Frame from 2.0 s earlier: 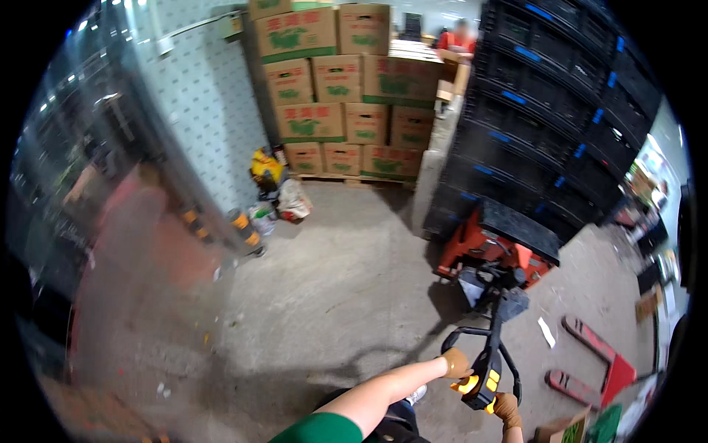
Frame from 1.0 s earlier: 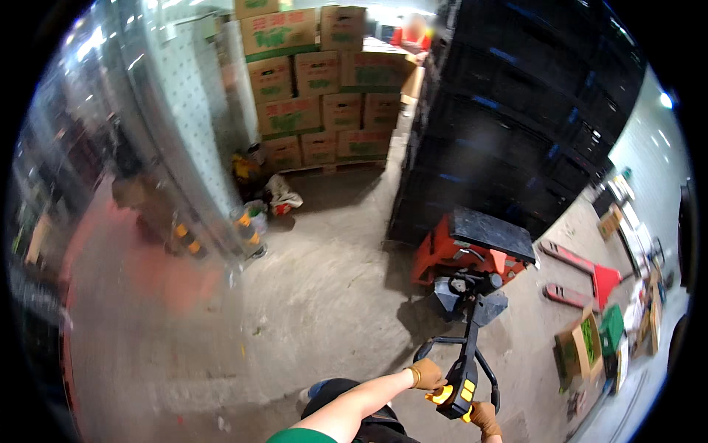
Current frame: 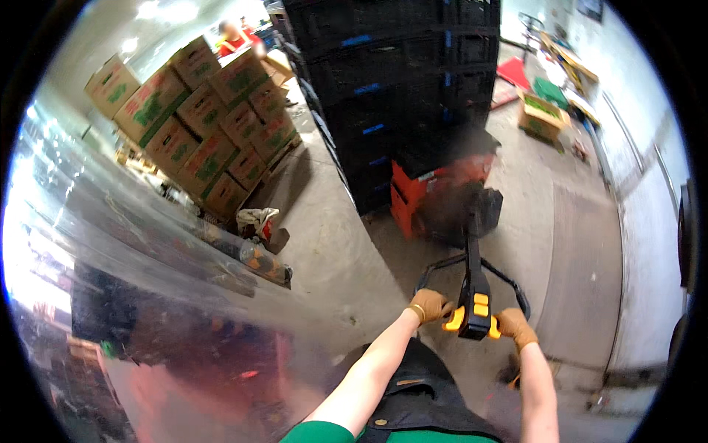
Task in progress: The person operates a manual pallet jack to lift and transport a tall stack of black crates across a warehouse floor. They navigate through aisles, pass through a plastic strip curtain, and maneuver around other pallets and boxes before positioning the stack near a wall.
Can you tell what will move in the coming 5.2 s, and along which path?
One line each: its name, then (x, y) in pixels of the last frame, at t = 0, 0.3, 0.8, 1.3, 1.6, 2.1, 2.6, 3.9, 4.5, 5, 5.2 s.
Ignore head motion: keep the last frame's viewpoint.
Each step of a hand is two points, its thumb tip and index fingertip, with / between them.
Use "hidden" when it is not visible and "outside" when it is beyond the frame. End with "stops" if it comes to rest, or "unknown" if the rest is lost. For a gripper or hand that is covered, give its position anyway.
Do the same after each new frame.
orange pallet jack with black handle: (459, 210) (455, 200) (465, 185) (476, 256) (469, 301) (450, 383) outside outside outside outside outside
tall stack of black crates: (396, 83) (374, 54) (385, 14) (433, 38) (440, 28) (418, 107) (605, 280) hidden hidden hidden hidden
left hand: (453, 304)/(441, 308) (450, 297)/(438, 302) (435, 298)/(424, 301) (419, 353)/(403, 356) (406, 393)/(392, 396) outside outside outside outside outside outside
right hand: (495, 325)/(496, 320) (494, 318)/(493, 314) (479, 324)/(484, 323) (471, 382)/(472, 378) (456, 419)/(457, 414) outside outside outside outside outside outside

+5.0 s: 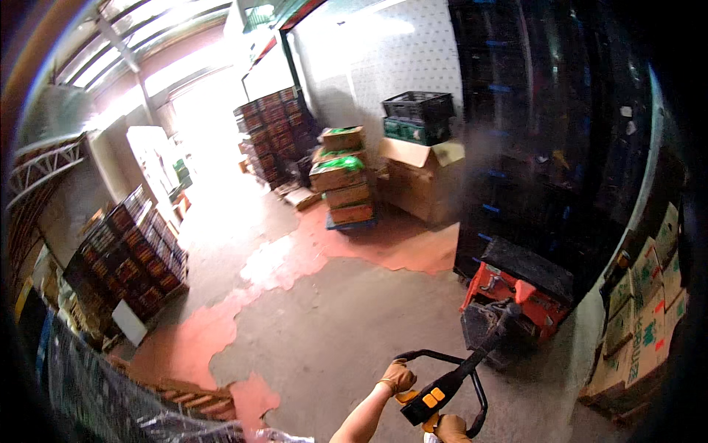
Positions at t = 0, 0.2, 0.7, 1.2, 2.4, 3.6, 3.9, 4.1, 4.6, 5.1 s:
orange pallet jack with black handle: (509, 310) (508, 332) (491, 402) (533, 411) hidden hidden hidden hidden hidden hidden
tall stack of black crates: (548, 138) (559, 141) (568, 212) (630, 173) hidden hidden hidden hidden hidden hidden
left hand: (412, 377)/(404, 382) (400, 399)/(391, 403) outside outside unknown
right hand: (432, 429)/(439, 425) outside outside outside unknown

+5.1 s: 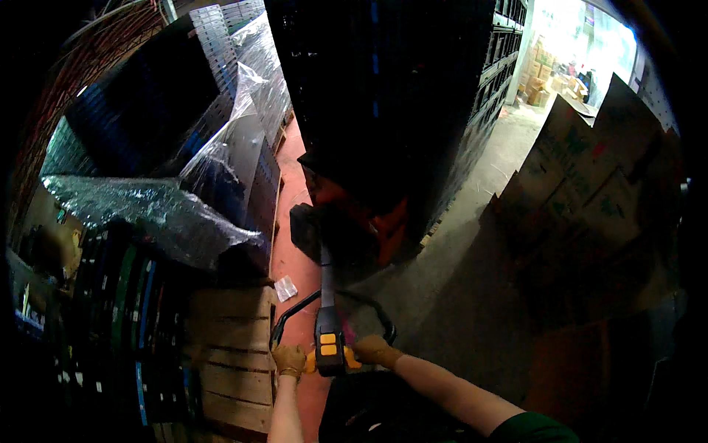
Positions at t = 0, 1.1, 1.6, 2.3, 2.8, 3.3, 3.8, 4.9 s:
orange pallet jack with black handle: (341, 227) (384, 431) outside outside outside hidden hidden hidden
tall stack of black crates: (398, 94) (483, 263) outside hidden hidden hidden hidden hidden
left hand: (298, 344)/(295, 356) outside outside unknown
right hand: (358, 355)/(360, 351) outside outside outside outside outside unknown

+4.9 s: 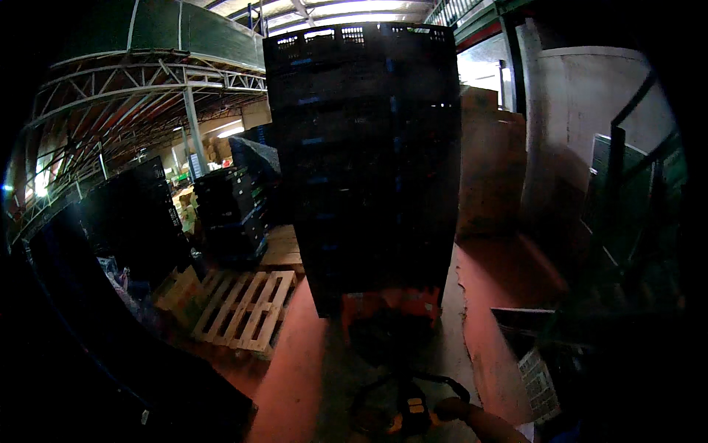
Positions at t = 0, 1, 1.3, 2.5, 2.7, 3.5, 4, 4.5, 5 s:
orange pallet jack with black handle: (392, 330) outside outside hidden hidden hidden hidden hidden hidden
tall stack of black crates: (371, 166) (430, 312) (391, 389) hidden hidden hidden hidden hidden hidden
left hand: (372, 409)/(364, 408) outside outside unknown
right hand: (433, 408)/(430, 404) outside unknown

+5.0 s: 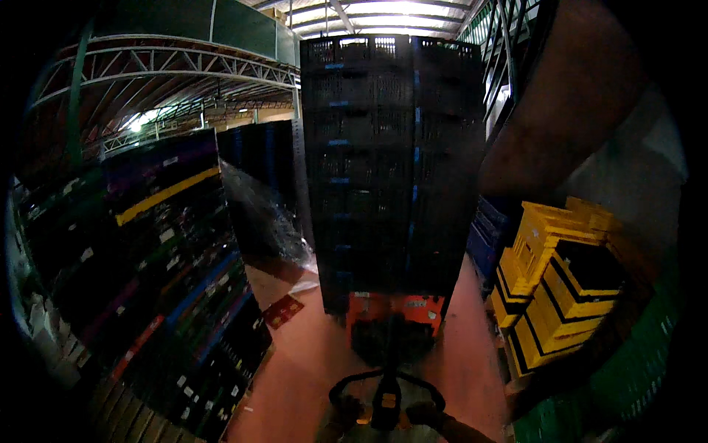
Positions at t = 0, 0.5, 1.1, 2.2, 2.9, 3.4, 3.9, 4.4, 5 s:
orange pallet jack with black handle: (394, 330) (391, 411) outside hidden hidden hidden hidden hidden hidden
tall stack of black crates: (389, 172) (397, 230) outside hidden hidden hidden hidden hidden hidden
left hand: (358, 412)/(359, 405) outside unknown
right hand: (407, 417)/(410, 414) outside unknown

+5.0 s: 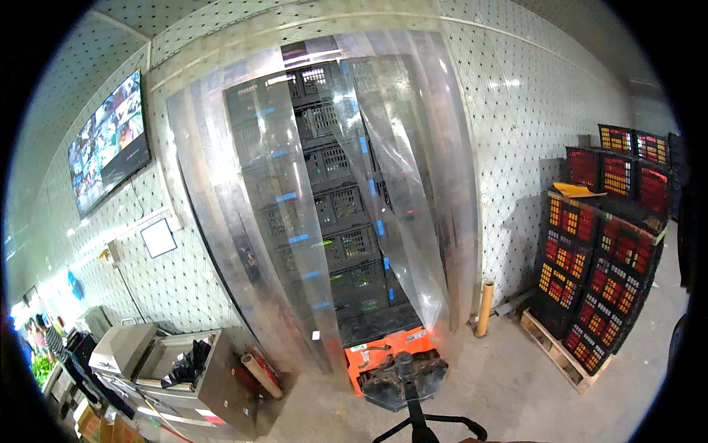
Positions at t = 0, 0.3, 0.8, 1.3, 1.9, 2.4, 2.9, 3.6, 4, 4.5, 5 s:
orange pallet jack with black handle: (398, 363) (420, 392) (423, 429) outside outside outside hidden hidden hidden hidden hidden
tall stack of black crates: (337, 199) (359, 209) (354, 234) (381, 278) (398, 299) (423, 426) hidden hidden hidden hidden hidden

